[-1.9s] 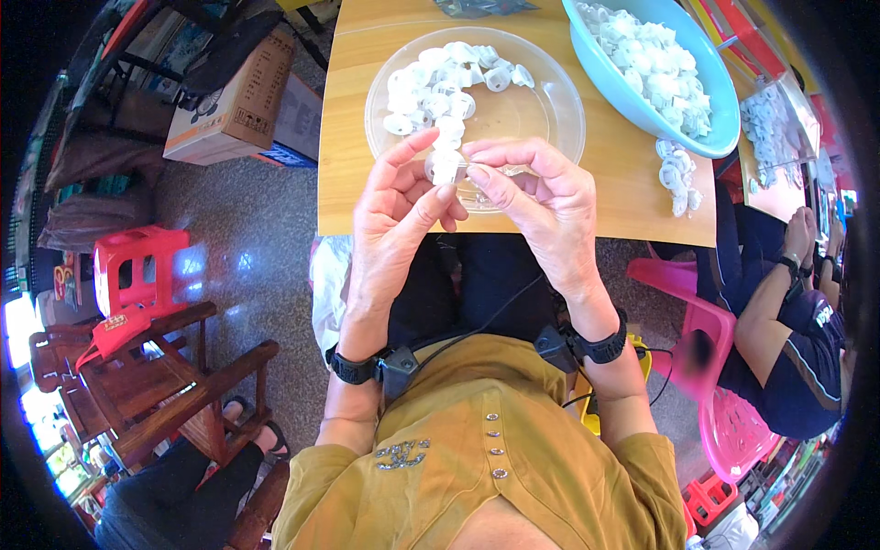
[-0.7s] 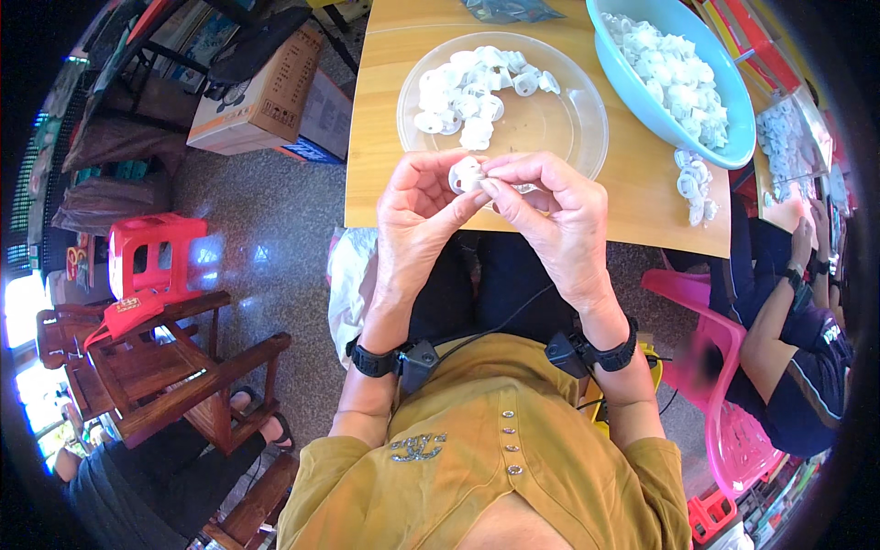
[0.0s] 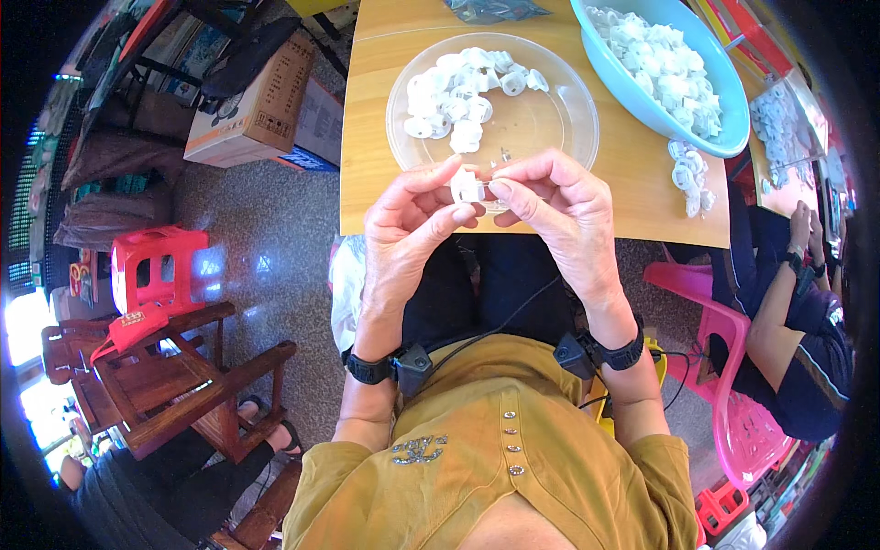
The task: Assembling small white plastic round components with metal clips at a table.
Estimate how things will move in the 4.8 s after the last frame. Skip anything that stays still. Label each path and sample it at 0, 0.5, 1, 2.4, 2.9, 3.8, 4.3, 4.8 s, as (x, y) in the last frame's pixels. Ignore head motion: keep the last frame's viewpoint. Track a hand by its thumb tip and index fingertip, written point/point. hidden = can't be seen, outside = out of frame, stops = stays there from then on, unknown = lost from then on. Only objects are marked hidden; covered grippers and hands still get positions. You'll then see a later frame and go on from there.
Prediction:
white round plastic component: (536, 81) (536, 81) (536, 81) (538, 81) (503, 137) (399, 195) (423, 188) (454, 200)
left hand: (465, 211)/(455, 161) (468, 220)/(456, 170) (483, 223)/(469, 180) (432, 211)/(441, 195) (466, 201)/(464, 166) (396, 206)/(388, 180) (430, 206)/(418, 170) (459, 209)/(459, 175)
right hand: (506, 186)/(499, 181) (496, 197)/(494, 190) (512, 195)/(510, 193) (540, 91)/(549, 84) (537, 128)/(526, 142) (506, 182)/(508, 173) (487, 183)/(495, 179) (511, 166)/(497, 161)

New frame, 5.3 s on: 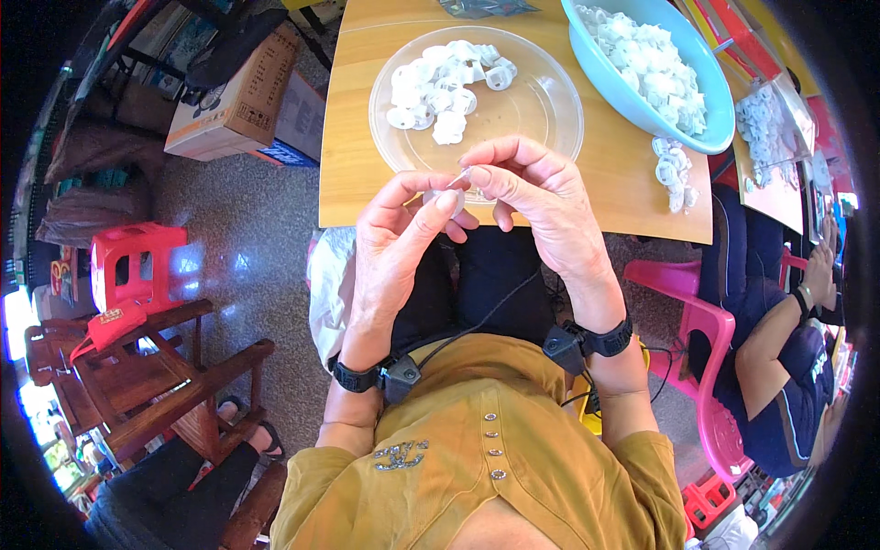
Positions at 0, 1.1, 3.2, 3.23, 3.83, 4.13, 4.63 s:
white round plastic component: (443, 201) (448, 172) (704, 70) (700, 66) hidden hidden hidden
left hand: (448, 197)/(455, 180) (462, 190)/(449, 144) (412, 171)/(418, 148) (411, 172)/(420, 152) (415, 179)/(425, 161) (406, 203)/(417, 186) (413, 201)/(425, 182)
right hand: (486, 168)/(471, 161) (475, 184)/(477, 171) (703, 72)/(704, 72) (706, 72)/(707, 72) (623, 71)/(622, 62) (484, 107)/(490, 96) (474, 107)/(484, 105)

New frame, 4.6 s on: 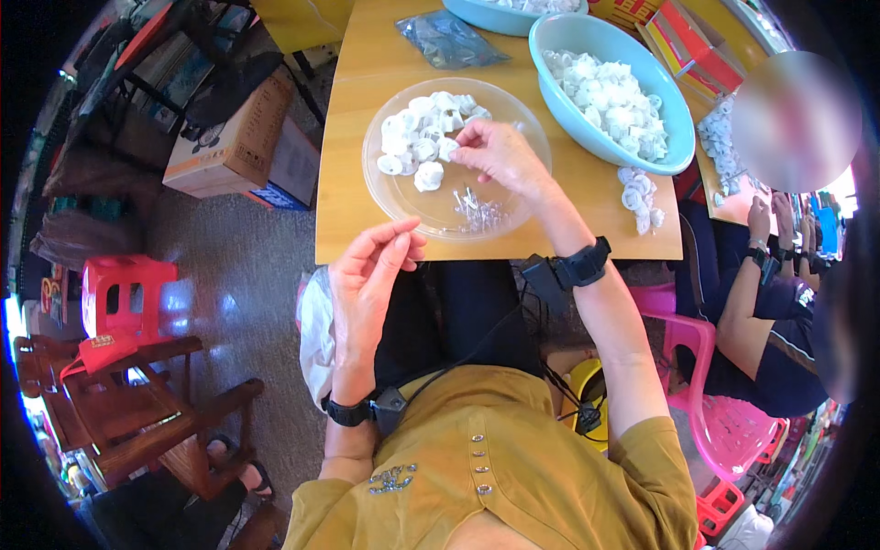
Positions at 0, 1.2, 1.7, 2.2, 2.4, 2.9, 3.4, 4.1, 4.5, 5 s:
white round plastic component: (448, 148) (396, 217) (446, 216) (453, 204) (448, 209) (439, 199) (437, 205) (439, 210) stops
small metal clip: hidden hidden (463, 187) (465, 203) (462, 199) (457, 205) (455, 212) stops
left hand: (402, 239)/(412, 222) (399, 228)/(395, 205) (450, 221)/(452, 207) (452, 216)/(455, 210) (448, 221)/(450, 205) (445, 218)/(429, 179) (449, 224)/(431, 186) (447, 226)/(434, 189) (448, 226)/(434, 187) (453, 235)/(437, 191)
right hand: (453, 154)/(462, 152) (455, 190)/(465, 192) (480, 182)/(475, 184) (479, 203)/(476, 199) (478, 207)/(477, 201) (471, 212)/(473, 206) (468, 219)/(471, 212) stops

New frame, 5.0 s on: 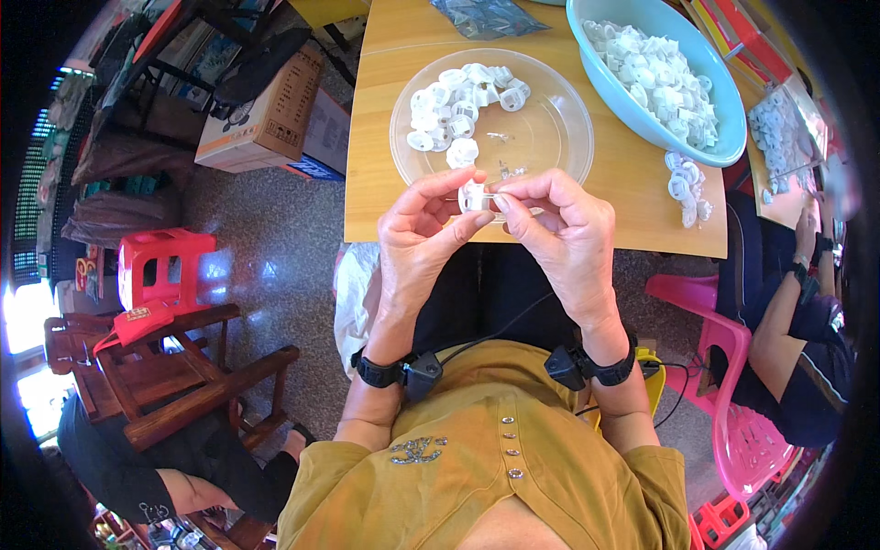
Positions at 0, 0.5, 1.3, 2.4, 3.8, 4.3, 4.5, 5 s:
white round plastic component: (472, 197) (490, 203) (700, 80) hidden hidden hidden hidden hidden
white round plastic component: (462, 153) (462, 153) (462, 153) (438, 179) (469, 214) (470, 191) stops
small metal clip: hidden hidden hidden hidden (477, 210) (485, 197) stops
left hand: (483, 219)/(467, 172) (496, 227)/(487, 181) (405, 185)/(409, 170) (434, 186)/(431, 161) (461, 210)/(469, 202) (463, 205)/(468, 167) (467, 197)/(465, 157) (468, 195)/(465, 160)
right hand: (502, 204)/(509, 196) (511, 207)/(512, 199) (701, 83)/(704, 85) (462, 190)/(465, 176) (488, 217)/(491, 207) (500, 210)/(502, 195) (496, 205)/(500, 191) (496, 204)/(498, 192)

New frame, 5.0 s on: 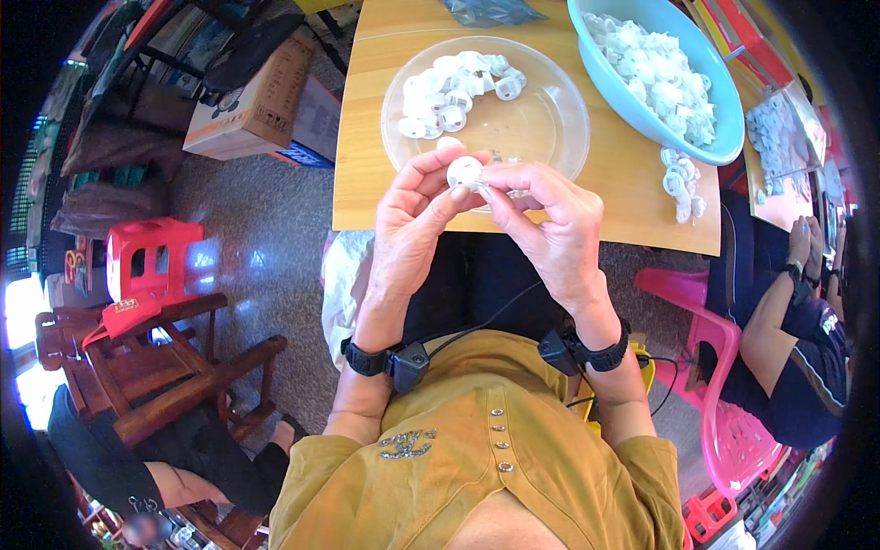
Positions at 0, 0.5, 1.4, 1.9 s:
white round plastic component: (465, 173) (466, 180) (482, 199) (497, 196)
small metal clip: (478, 183) (486, 186) (498, 196) hidden
left hand: (462, 184)/(459, 149) (465, 193)/(465, 151) (482, 219)/(479, 166) (489, 220)/(486, 169)
right hand: (491, 193)/(493, 181) (499, 194)/(502, 181) (510, 205)/(508, 190) (518, 197)/(512, 188)

